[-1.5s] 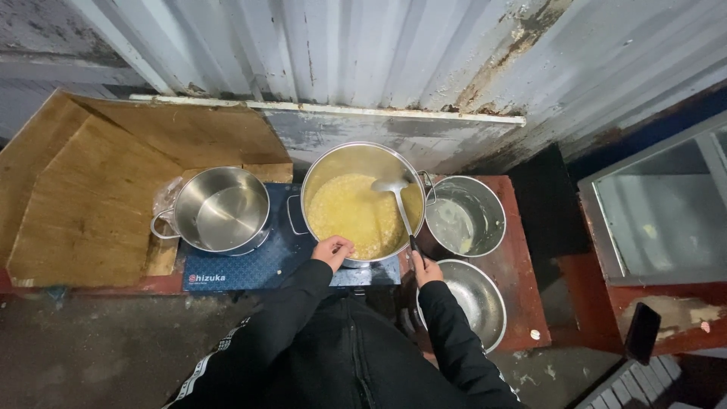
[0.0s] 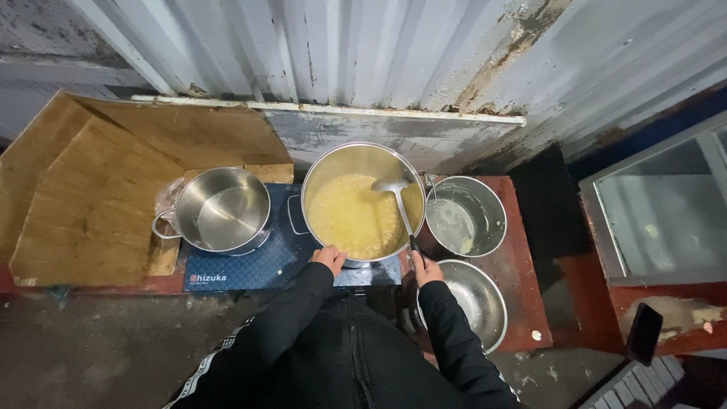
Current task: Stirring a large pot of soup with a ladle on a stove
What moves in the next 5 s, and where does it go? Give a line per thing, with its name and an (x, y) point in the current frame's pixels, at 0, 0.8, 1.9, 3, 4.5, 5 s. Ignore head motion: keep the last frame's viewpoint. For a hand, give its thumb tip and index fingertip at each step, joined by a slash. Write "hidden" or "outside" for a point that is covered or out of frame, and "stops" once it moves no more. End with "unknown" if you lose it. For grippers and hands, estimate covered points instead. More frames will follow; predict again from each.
left hand: (349, 254)/(340, 264) (357, 267)/(347, 265) (366, 277)/(355, 275) (364, 279)/(354, 277) (362, 268)/(352, 267) (361, 266)/(352, 267)

